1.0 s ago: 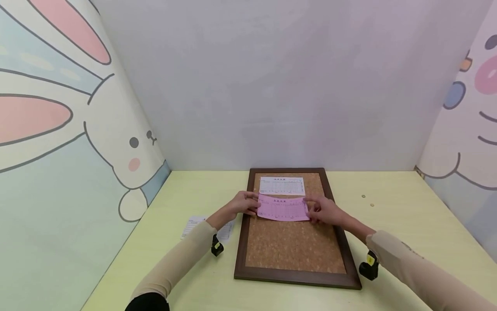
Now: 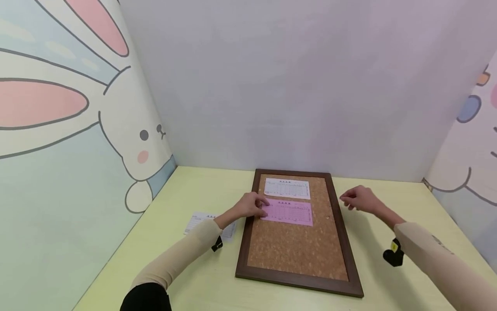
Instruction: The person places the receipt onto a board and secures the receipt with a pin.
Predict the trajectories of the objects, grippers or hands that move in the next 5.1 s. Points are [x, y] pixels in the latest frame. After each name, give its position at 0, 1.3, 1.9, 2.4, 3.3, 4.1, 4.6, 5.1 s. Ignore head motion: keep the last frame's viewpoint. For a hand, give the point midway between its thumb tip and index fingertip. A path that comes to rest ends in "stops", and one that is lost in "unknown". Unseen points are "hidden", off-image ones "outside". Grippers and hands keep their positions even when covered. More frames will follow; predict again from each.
small metal thumbtack: hidden [367, 196] [316, 209] [314, 216] [312, 215] [306, 203] stops
right hand: [344, 203] [371, 200] [319, 212] [316, 219] [313, 219] [308, 204] stops

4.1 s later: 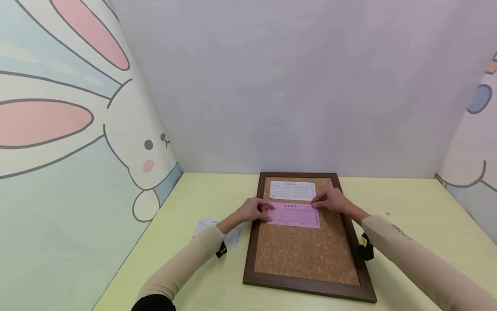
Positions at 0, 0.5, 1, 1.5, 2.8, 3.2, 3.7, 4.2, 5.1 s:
left hand: [273, 217] [273, 217] [274, 217] [274, 217] [273, 216] [273, 217] [273, 216] [273, 217] [226, 214]
right hand: [315, 206] [314, 208] [314, 208] [315, 209] [315, 209] [315, 212] [315, 210] [338, 206] [340, 206]

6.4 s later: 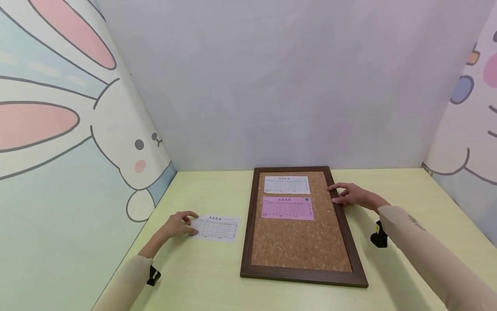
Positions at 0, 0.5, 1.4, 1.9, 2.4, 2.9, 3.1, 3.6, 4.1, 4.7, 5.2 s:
white receipt: [214, 228] [216, 228] [210, 224] [222, 210] [247, 213] [265, 220] [270, 222] [280, 227] [287, 239] stops
left hand: [195, 229] [194, 228] [185, 225] [195, 215] [221, 215] [238, 219] [243, 220] [253, 223] [261, 234] [262, 237] [263, 244]
right hand: [334, 197] [333, 197] [341, 192] [329, 198] [306, 213] [298, 220] [299, 222] [310, 227] [312, 235] [318, 231] [363, 209]

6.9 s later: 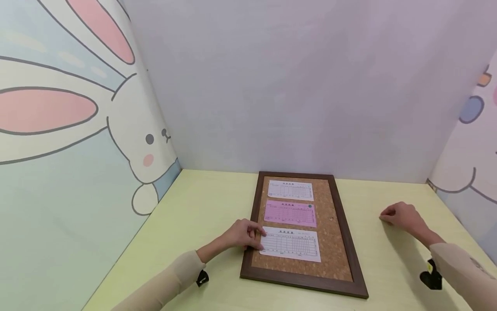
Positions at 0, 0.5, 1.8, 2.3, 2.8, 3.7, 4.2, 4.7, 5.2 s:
small metal thumbtack: [381, 218] [377, 216] [349, 213] [328, 220] [309, 232] [304, 237] stops
right hand: [387, 219] [384, 220] [354, 218] [333, 224] [311, 236] [306, 239] stops

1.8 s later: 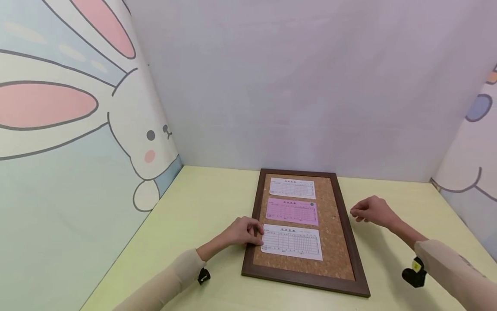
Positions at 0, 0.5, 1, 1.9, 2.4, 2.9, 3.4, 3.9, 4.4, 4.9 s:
small metal thumbtack: [352, 213] [331, 220] [311, 231] [306, 236] [303, 236] [302, 239] stops
right hand: [356, 217] [335, 223] [313, 235] [308, 238] [304, 240] [304, 242] [306, 239] [303, 243] stops

